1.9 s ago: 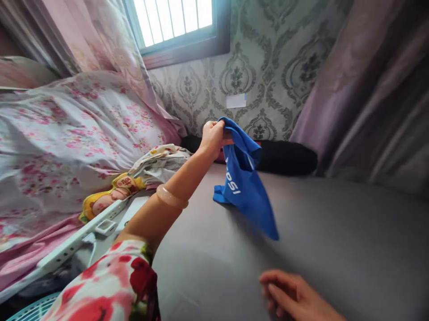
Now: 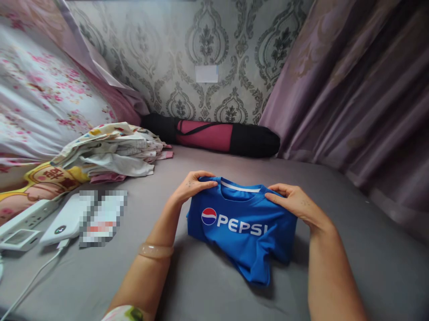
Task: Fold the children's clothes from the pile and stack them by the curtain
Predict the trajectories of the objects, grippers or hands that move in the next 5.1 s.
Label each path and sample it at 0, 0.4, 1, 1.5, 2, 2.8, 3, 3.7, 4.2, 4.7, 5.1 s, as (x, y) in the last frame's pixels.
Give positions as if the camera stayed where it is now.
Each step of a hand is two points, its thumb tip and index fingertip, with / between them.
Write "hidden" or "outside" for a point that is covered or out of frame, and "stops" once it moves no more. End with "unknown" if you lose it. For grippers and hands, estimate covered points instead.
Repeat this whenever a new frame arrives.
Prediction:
blue Pepsi T-shirt: (240, 234) (238, 230) (247, 203) (240, 173) (240, 175) (246, 174) (249, 169) (255, 190) (256, 185) (252, 186) (256, 159)
left hand: (218, 183)/(216, 179) (217, 179)/(214, 179) (213, 139)/(210, 135) (206, 96)/(203, 97) (207, 88)/(204, 87) (219, 82)/(214, 86) (217, 87)/(214, 88) (218, 87)/(213, 93) (216, 99)/(211, 104) (229, 98)/(222, 102) unknown
right hand: (264, 195)/(264, 193) (266, 191)/(263, 194) (295, 146)/(289, 145) (337, 101)/(320, 99) (340, 99)/(324, 97) (337, 100)/(324, 100) (335, 101)/(321, 103) (363, 96)/(332, 114) (359, 109)/(332, 126) (318, 106)/(308, 116) (370, 93)/(344, 95)

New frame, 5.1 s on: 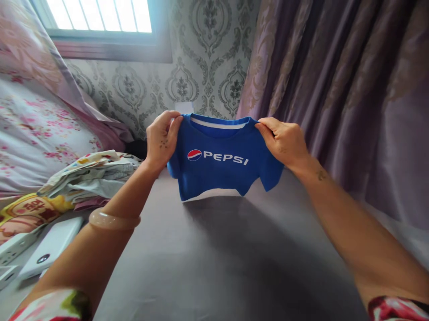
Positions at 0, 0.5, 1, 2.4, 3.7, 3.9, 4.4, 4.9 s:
blue Pepsi T-shirt: (218, 164) (224, 185) (223, 231) outside (217, 232) (217, 230) (216, 229) (214, 227)
right hand: (258, 126)/(255, 125) (292, 104)/(278, 111) (237, 177)/(237, 180) (316, 162)/(290, 141) (232, 180)/(233, 181) (231, 180)/(233, 182) (229, 180)/(230, 181) (249, 183)/(248, 189)

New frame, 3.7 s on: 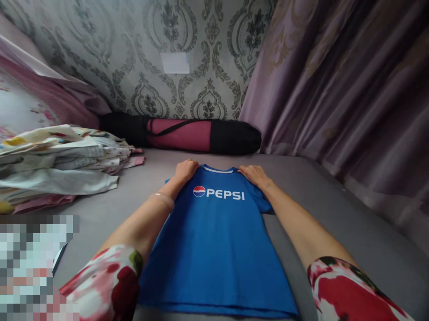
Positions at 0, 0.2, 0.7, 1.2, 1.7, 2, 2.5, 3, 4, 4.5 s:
left hand: (200, 166)/(198, 168) (200, 165)/(199, 167) (204, 167)/(200, 168) (181, 171)/(178, 176) (178, 178)/(176, 177) (176, 181)/(170, 181) (167, 174)/(162, 172) unknown
right hand: (238, 171)/(239, 171) (238, 171)/(239, 172) (235, 170)/(235, 171) (261, 176)/(258, 183) (256, 184)/(253, 184) (250, 184)/(250, 184) (267, 176)/(267, 178) (266, 182)/(266, 183) (274, 185)/(273, 187) (264, 181)/(261, 180)

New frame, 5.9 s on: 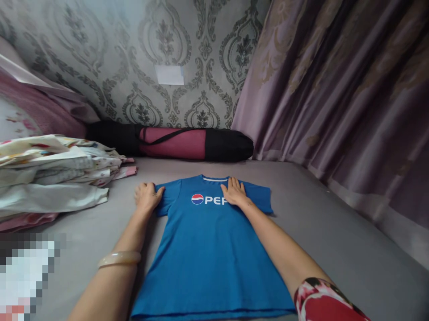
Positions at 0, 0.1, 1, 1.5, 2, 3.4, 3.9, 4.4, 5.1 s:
left hand: (163, 187)/(154, 187) (163, 187)/(155, 187) (161, 183)/(167, 180) (162, 196)/(165, 177) (160, 196)/(164, 181) (191, 194)/(186, 184) (191, 194)/(186, 184) (190, 195)/(185, 184) (294, 309)/(283, 284)
right hand: (223, 185)/(230, 179) (224, 183)/(231, 177) (189, 185)/(194, 177) (172, 193)/(179, 183) (171, 193)/(178, 183) (222, 184)/(227, 177) (246, 190)/(246, 183) (263, 192)/(268, 186) (267, 192)/(268, 191)

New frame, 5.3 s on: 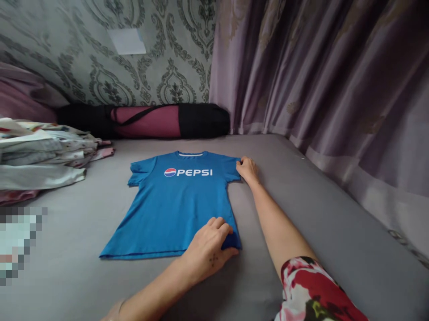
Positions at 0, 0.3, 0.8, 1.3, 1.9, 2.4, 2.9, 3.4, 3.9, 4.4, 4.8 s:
left hand: (235, 252)/(233, 237) (226, 239)/(233, 237) (233, 237)/(242, 232) (233, 244)/(246, 240) (238, 246)/(243, 238) (244, 253)/(249, 249) (237, 251)/(244, 232) (245, 264)/(249, 235) (252, 274)/(258, 246) (163, 248)/(173, 222) (104, 257)/(112, 235)
right hand: (238, 162)/(239, 162) (238, 158)/(240, 155) (235, 160)/(233, 154) (235, 160)/(232, 156) (235, 161)/(233, 156) (236, 160)/(234, 157) (210, 169)/(214, 162) (223, 161)/(230, 157) (214, 167)/(218, 158) (219, 191)/(218, 175) (240, 226)/(236, 212)

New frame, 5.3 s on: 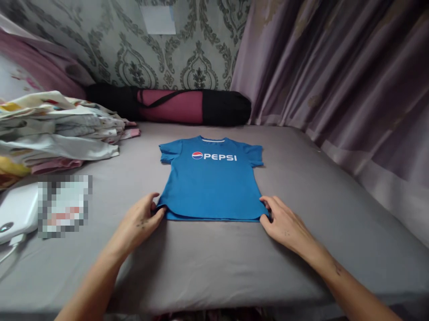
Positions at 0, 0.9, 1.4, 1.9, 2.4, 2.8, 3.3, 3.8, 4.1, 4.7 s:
left hand: (165, 206)/(161, 196) (152, 213)/(158, 213) (204, 186)/(203, 175) (188, 186)/(179, 172) (205, 191)/(196, 176) (205, 193)/(198, 178) (201, 192)/(195, 178) (200, 191)/(191, 176) (200, 191)/(191, 177) (205, 195)/(193, 178)
right hand: (266, 214)/(259, 201) (272, 218)/(261, 213) (210, 191)/(209, 177) (244, 188)/(249, 174) (225, 172)/(230, 162) (220, 148)/(226, 143) (220, 144)/(226, 139) (227, 149)/(232, 144) (220, 145)/(228, 141) (191, 143)/(193, 138)

